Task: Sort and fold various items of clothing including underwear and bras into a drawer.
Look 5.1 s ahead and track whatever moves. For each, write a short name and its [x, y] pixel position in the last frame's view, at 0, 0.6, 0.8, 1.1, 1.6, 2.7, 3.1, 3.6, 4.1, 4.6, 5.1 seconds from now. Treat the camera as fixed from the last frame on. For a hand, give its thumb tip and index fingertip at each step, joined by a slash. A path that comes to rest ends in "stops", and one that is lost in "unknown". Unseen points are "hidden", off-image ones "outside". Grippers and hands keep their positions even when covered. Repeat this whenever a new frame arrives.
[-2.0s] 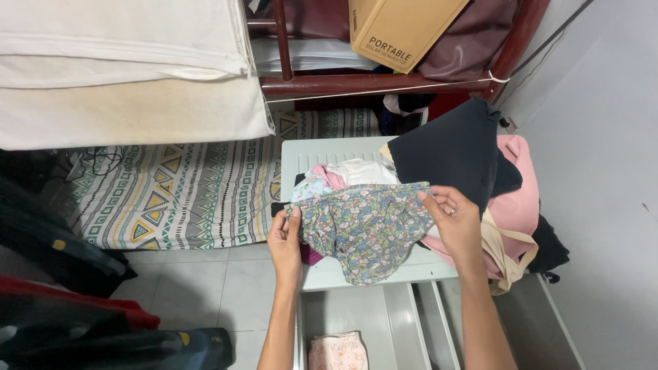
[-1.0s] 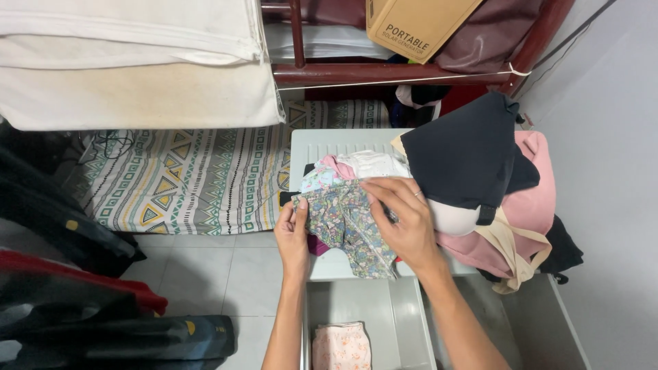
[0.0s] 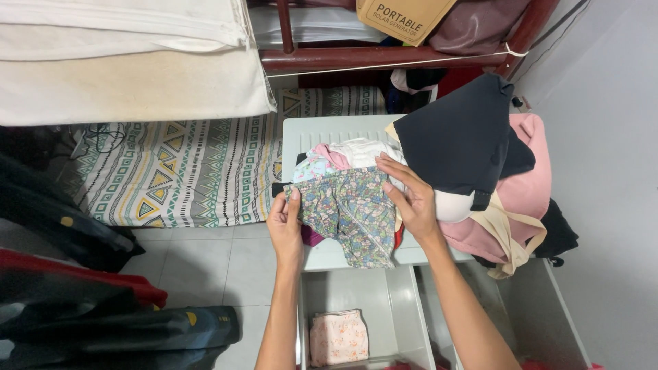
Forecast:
grey-green floral underwear: [352, 214] [379, 219] [386, 223] [383, 223] [366, 217] [373, 213] [370, 200] [382, 183] [378, 187] [341, 197] [338, 204]
left hand: [294, 194]/[303, 192] [376, 191]/[368, 179] [392, 196]/[383, 179] [379, 201]/[372, 182] [349, 183]/[343, 172] [363, 189]/[357, 167] [339, 185]/[351, 169] [328, 193]/[348, 183] [320, 192]/[341, 181] [302, 188]/[342, 173] [326, 200]/[335, 188]
right hand: [384, 185]/[379, 165] [410, 168]/[393, 148] [404, 170]/[389, 149] [386, 179]/[391, 149] [376, 181]/[380, 159] [374, 189]/[374, 158] [382, 170]/[372, 161] [429, 167]/[411, 151] [427, 179]/[410, 159] [355, 215]/[355, 172] [330, 238]/[330, 198]

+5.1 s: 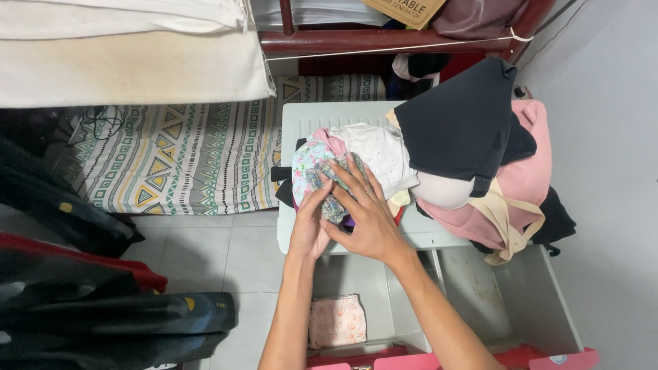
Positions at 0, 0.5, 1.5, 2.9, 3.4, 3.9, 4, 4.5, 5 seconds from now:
grey-green floral underwear: [334, 190] [353, 221] [344, 215] [339, 319] stops
white dotted underwear: [377, 154] [377, 154] [377, 154] [377, 154] [377, 154] [377, 154] [377, 154] [388, 154] [393, 149]
left hand: [322, 186]/[331, 174] [332, 221]/[345, 199] [326, 201]/[327, 185] [332, 302]/[335, 295] [329, 307]/[333, 298] [330, 302]/[334, 289] [332, 301]/[335, 288] [387, 252]/[392, 244] [402, 204]/[390, 172]
right hand: [325, 224]/[326, 184] [364, 203]/[352, 170] [362, 196]/[358, 186] [347, 308]/[346, 303] [348, 303]/[346, 302] [350, 310]/[361, 298] [351, 307]/[357, 289] [410, 189]/[421, 172] [421, 178]/[423, 168]

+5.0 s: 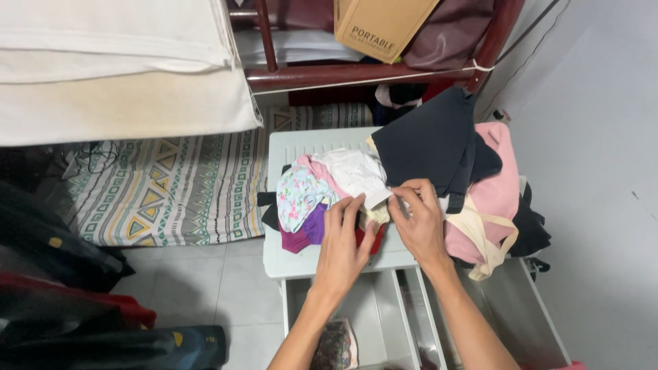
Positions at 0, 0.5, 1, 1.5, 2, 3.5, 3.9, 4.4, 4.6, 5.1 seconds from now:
white dotted underwear: [357, 175] [360, 171] [392, 201] [377, 255] [351, 212] [349, 213] [350, 214] [351, 215] [349, 213] [320, 213]
left hand: [374, 224]/[361, 194] [388, 206]/[390, 189] [366, 199]/[364, 172] [295, 233]/[295, 220] [284, 187]/[292, 192] [288, 191]/[286, 184] stops
right hand: [392, 198]/[394, 189] [397, 197]/[399, 183] [431, 180]/[439, 156] [468, 207]/[456, 200] [408, 162]/[405, 165] [405, 168]/[402, 173] [406, 168]/[401, 176] [419, 186]/[411, 180] [412, 184]/[405, 180] [323, 205]/[327, 184]

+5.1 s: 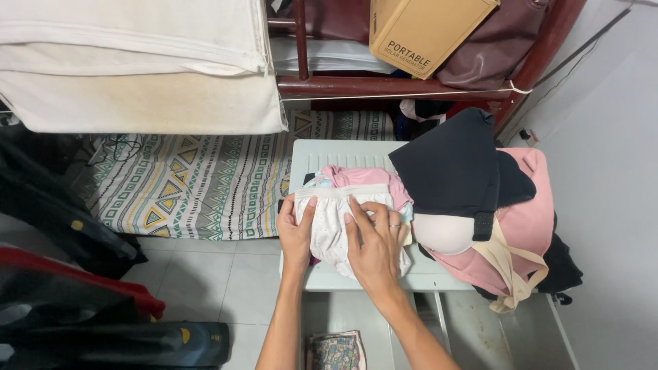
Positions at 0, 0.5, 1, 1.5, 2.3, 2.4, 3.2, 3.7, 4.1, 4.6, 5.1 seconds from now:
white dotted underwear: [343, 226] [355, 231] [356, 232] [355, 234] [355, 236] [354, 236] [357, 236] [385, 246] [385, 249] [376, 240] [377, 239]
left hand: [313, 201]/[310, 195] [311, 201]/[310, 196] [311, 200]/[310, 195] [312, 200]/[310, 197] [312, 203]/[312, 197] [312, 202]/[312, 197] [313, 206]/[311, 215] [390, 204]/[380, 198] [383, 216]/[387, 202] [368, 229]/[362, 200] [369, 229]/[363, 199]
right hand: [348, 220]/[353, 198] [397, 219]/[394, 208] [394, 268]/[408, 257] [395, 255]/[395, 243] [387, 210]/[382, 194] [387, 210]/[383, 194] [402, 217]/[396, 196] [400, 219]/[396, 196] [398, 218]/[394, 197] [398, 216]/[392, 197] [398, 213]/[391, 195]

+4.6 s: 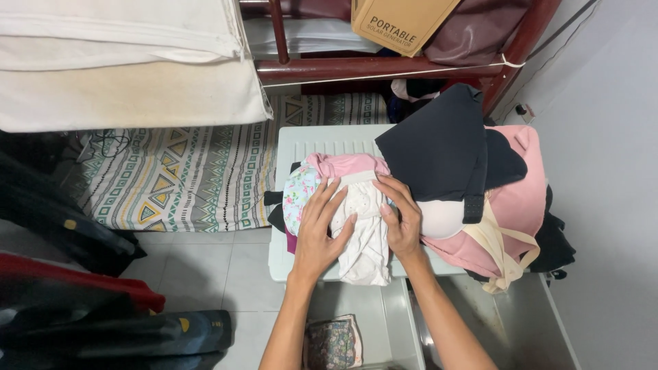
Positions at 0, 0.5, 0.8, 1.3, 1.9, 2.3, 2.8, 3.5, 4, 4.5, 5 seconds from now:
white dotted underwear: [362, 228] [363, 227] [361, 225] [363, 228] [366, 208] [366, 192] [364, 193] [324, 209] [334, 205] [359, 239] [354, 215]
left hand: [354, 217]/[346, 189] [354, 217]/[347, 187] [341, 207]/[325, 179] [341, 212]/[336, 195] [362, 229]/[346, 194] [321, 210]/[330, 200] [302, 201]/[329, 188] [291, 198]/[330, 187] [314, 206]/[325, 204] [347, 242]/[348, 211] [343, 210]/[331, 189]
right hand: [384, 203]/[377, 183] [383, 200]/[376, 182] [382, 196]/[377, 181] [362, 196]/[364, 169] [381, 166]/[386, 160] [412, 164]/[398, 154] [418, 174]/[403, 160] [345, 223]/[332, 186] [326, 246]/[318, 218] [358, 218]/[354, 198] [384, 194]/[376, 198]

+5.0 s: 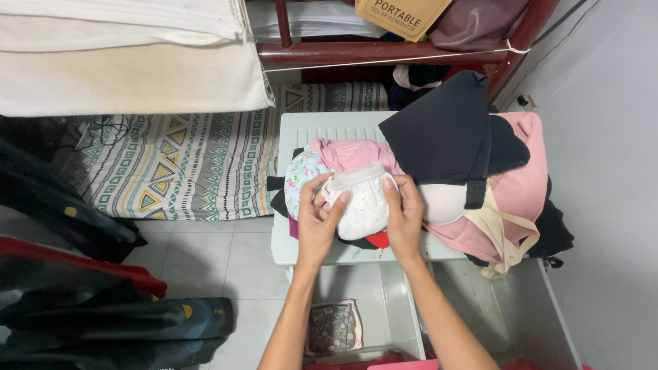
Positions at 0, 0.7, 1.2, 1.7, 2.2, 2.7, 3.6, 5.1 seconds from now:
white dotted underwear: [360, 203] [359, 212] [359, 212] [350, 298] [333, 330] [335, 332] stops
plain pink underwear: [355, 156] [355, 156] [355, 156] [355, 156] [355, 156] [355, 156] [356, 159] [383, 165]
left hand: [347, 199]/[336, 178] [341, 197]/[348, 201] [341, 196]/[338, 189] [341, 271]/[341, 245] [325, 311]/[327, 302] [329, 297]/[326, 291] [375, 200]/[365, 177] [392, 192]/[378, 171]
right hand: [387, 184]/[380, 188] [383, 195]/[369, 200] [387, 198]/[372, 198] [364, 284]/[356, 278] [337, 316]/[335, 308] [339, 310]/[336, 297] [390, 183]/[384, 166] [409, 176]/[409, 164]

